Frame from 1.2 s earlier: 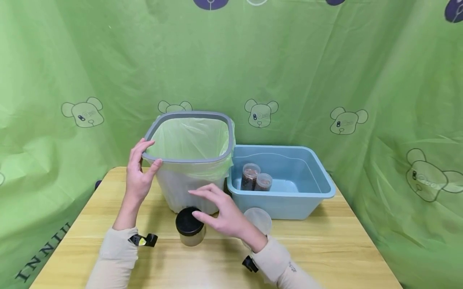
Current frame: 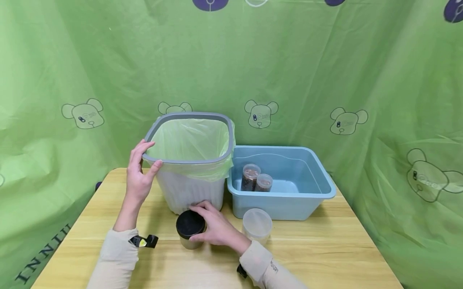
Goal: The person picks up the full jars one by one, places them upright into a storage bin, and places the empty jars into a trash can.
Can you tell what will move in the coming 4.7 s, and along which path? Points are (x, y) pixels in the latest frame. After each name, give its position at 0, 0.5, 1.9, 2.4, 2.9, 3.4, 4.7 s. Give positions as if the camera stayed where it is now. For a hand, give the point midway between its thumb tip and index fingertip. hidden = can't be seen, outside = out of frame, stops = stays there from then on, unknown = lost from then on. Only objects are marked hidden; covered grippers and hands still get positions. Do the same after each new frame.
clear jar with black lid: (191, 229) (188, 231) (197, 205) (207, 182) (219, 148) (221, 133) (212, 141)
right hand: (201, 221) (198, 224) (212, 200) (229, 178) (246, 142) (248, 129) (229, 137)

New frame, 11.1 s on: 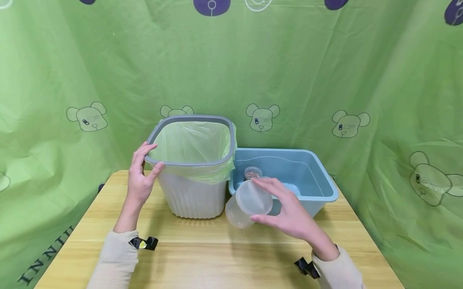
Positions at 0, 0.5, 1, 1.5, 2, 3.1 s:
clear jar with translucent white lid: (248, 204) (254, 176) (255, 154) (241, 139) (227, 136) (215, 147)
right hand: (263, 197) (276, 172) (282, 148) (266, 132) (247, 127) (229, 141)

